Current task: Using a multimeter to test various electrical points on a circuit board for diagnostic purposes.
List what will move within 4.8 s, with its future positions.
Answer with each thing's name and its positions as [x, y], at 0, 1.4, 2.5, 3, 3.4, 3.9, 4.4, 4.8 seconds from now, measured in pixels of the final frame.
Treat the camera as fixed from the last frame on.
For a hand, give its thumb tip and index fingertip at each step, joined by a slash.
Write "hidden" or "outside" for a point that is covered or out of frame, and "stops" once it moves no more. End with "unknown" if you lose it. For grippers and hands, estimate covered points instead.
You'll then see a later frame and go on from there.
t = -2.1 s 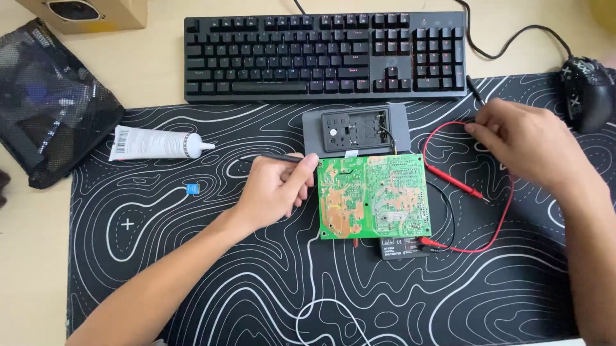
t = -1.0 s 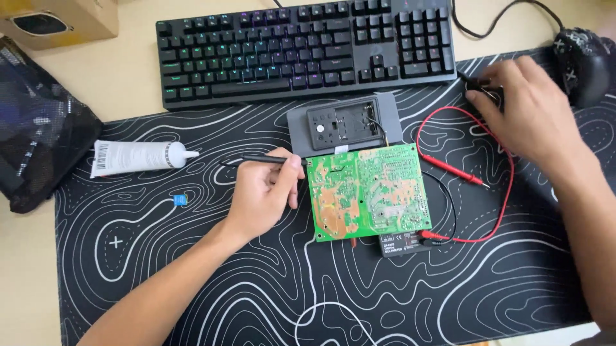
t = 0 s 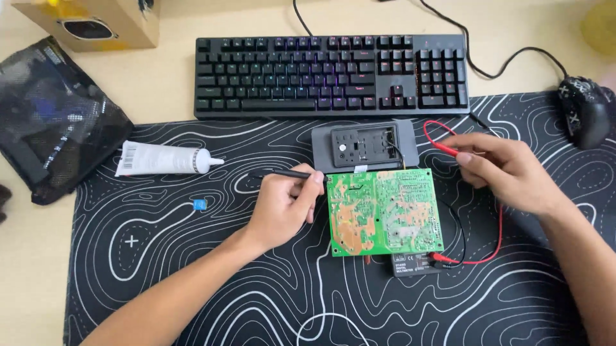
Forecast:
red multimeter probe: [459, 156] [439, 182] [441, 190] [438, 188] [437, 197] [434, 202] [433, 191] [433, 185]
right hand: [463, 156]/[442, 148] [440, 188]/[432, 181] [430, 198]/[417, 188] [426, 195]/[414, 186] [427, 203]/[413, 196] [424, 209]/[408, 200] [424, 198]/[408, 189] [423, 190]/[409, 180]

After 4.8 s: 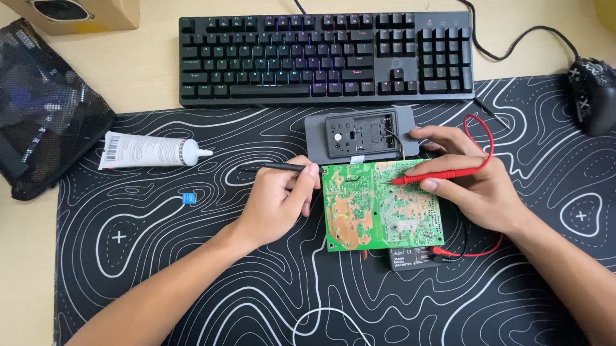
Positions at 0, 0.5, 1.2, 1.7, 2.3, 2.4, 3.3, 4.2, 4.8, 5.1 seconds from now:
red multimeter probe: [433, 176] [434, 176] [430, 184] [432, 182] [431, 182] [432, 182] [433, 192] [437, 178] [442, 168] [444, 163]
black multimeter probe: [290, 167] [290, 167] [290, 165] [292, 155] [292, 166] [291, 165] [291, 160] [292, 164] stops
left hand: [313, 168]/[315, 197] [313, 169]/[315, 197] [313, 169]/[312, 201] [309, 167]/[313, 172] [313, 170]/[312, 186] [312, 170]/[307, 196] [313, 167]/[306, 194] [316, 165]/[296, 202] [316, 166]/[300, 201] [316, 166]/[304, 199]
right hand: [423, 181]/[408, 171] [421, 182]/[408, 170] [421, 191]/[405, 178] [422, 189]/[407, 173] [421, 187]/[409, 175] [422, 186]/[409, 175] [413, 202]/[406, 191] [405, 192]/[406, 182] [415, 171]/[417, 170] [419, 165]/[417, 163]

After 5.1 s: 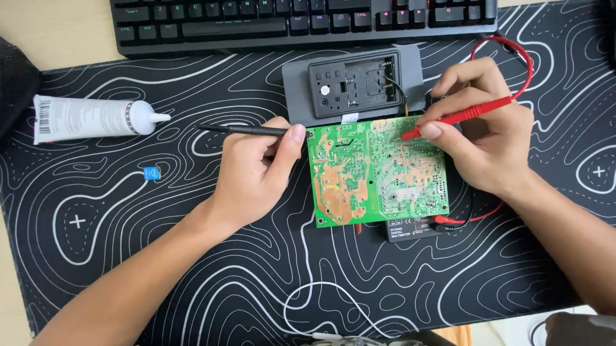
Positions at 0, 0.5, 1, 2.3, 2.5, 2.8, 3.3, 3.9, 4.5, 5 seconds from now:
red multimeter probe: [455, 118] [470, 102] [497, 73] [504, 70] [475, 93] [473, 101] [470, 101] [471, 106] [470, 114] [461, 127]
right hand: [424, 122]/[422, 119] [439, 101]/[436, 100] [467, 71]/[469, 75] [475, 64]/[473, 102] [441, 97]/[445, 119] [438, 102]/[446, 130] [436, 103]/[436, 120] [436, 107]/[433, 119] [435, 112]/[433, 123] [428, 127]/[426, 132]

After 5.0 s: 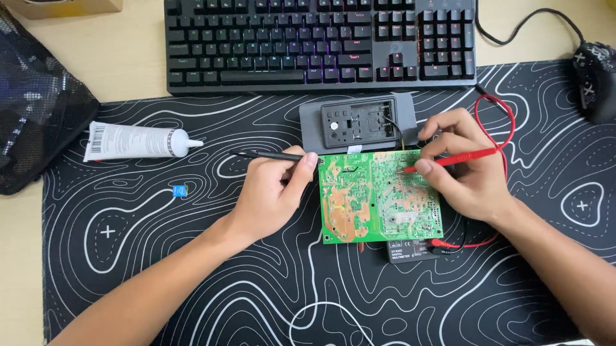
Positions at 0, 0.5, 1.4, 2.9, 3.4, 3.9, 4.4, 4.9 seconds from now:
red multimeter probe: [449, 161] [447, 176] [441, 183] [447, 172] [446, 175] [451, 170] [449, 169] [446, 175]
left hand: [312, 159]/[302, 193] [312, 158]/[302, 193] [312, 157]/[301, 193] [312, 159]/[302, 193] [313, 158]/[313, 185] stops
right hand: [421, 160]/[421, 164] [418, 174]/[418, 177] [413, 181]/[411, 186] [421, 167]/[420, 172] [414, 171]/[419, 178] [420, 165]/[424, 173] [418, 164]/[422, 171] [414, 170]/[418, 177]

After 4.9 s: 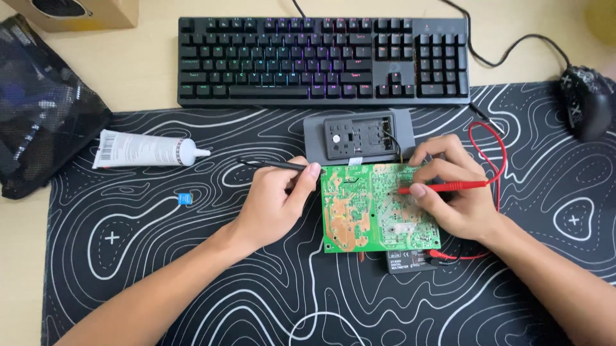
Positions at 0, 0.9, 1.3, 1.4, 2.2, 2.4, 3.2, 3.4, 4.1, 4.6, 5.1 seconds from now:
red multimeter probe: [443, 187] [439, 227] [445, 212] [444, 212] [435, 211] [433, 217] [436, 210] [432, 209] [449, 190] [436, 188] [427, 194]
left hand: [316, 168]/[315, 194] [316, 167]/[317, 190] [315, 168]/[297, 203] [314, 168]/[300, 203] [316, 167]/[305, 201] [314, 171]/[308, 203] [318, 170]/[304, 207] [316, 169]/[301, 201] [315, 166]/[299, 197] [314, 169]/[305, 204] [315, 165]/[303, 202]
right hand: [412, 182]/[416, 189] [410, 221]/[414, 212] [418, 211]/[422, 196] [419, 213]/[419, 198] [420, 214]/[412, 194] [418, 217]/[409, 200] [419, 209]/[412, 195] [418, 211]/[410, 196] [433, 191]/[422, 177] [419, 194]/[407, 179] [412, 199]/[400, 190]

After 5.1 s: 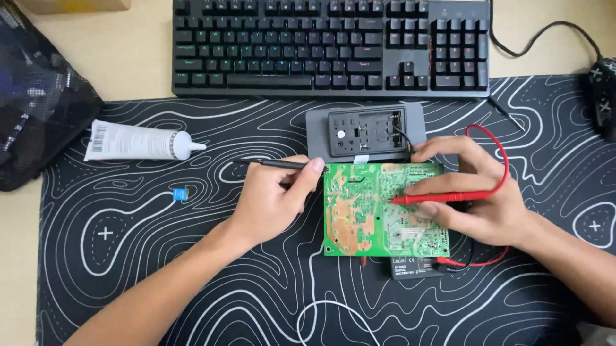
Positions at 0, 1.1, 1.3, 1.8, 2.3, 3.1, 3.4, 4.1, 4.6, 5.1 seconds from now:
red multimeter probe: [439, 198] [441, 189] [436, 187] [443, 183] [441, 183] [436, 180] [436, 178] [437, 187] [416, 234] [423, 202]
right hand: [422, 204]/[410, 192] [421, 193]/[413, 179] [420, 191]/[410, 178] [425, 185]/[415, 177] [426, 185]/[414, 178] [416, 180]/[412, 174] [418, 180]/[412, 171] [417, 186]/[413, 178] [396, 234]/[390, 223] [406, 202]/[401, 190]

